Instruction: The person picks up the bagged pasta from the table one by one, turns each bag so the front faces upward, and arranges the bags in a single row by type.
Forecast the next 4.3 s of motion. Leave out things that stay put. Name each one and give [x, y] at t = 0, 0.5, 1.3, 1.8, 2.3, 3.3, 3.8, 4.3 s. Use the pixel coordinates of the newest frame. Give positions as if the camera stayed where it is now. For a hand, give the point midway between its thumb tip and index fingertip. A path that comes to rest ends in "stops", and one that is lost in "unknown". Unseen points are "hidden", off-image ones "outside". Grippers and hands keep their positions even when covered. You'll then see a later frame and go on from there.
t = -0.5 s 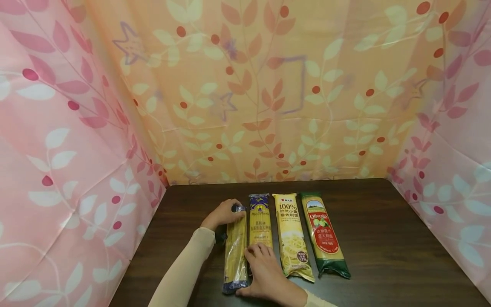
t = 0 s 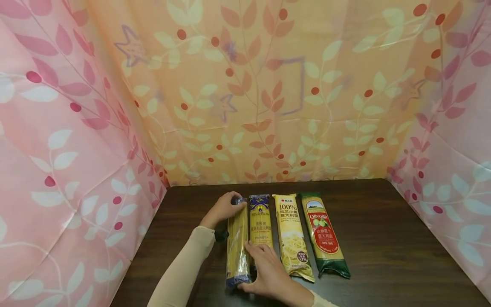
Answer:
clear spaghetti bag with dark blue ends: [239, 242] [245, 236] [250, 232] [253, 230] [254, 230] [248, 233] [239, 232] [235, 233]
left hand: [243, 202] [247, 195] [246, 190] [245, 187] [246, 190] [240, 195] [234, 196] [234, 199]
right hand: [239, 265] [245, 259] [254, 253] [257, 251] [258, 250] [251, 254] [239, 252] [233, 252]

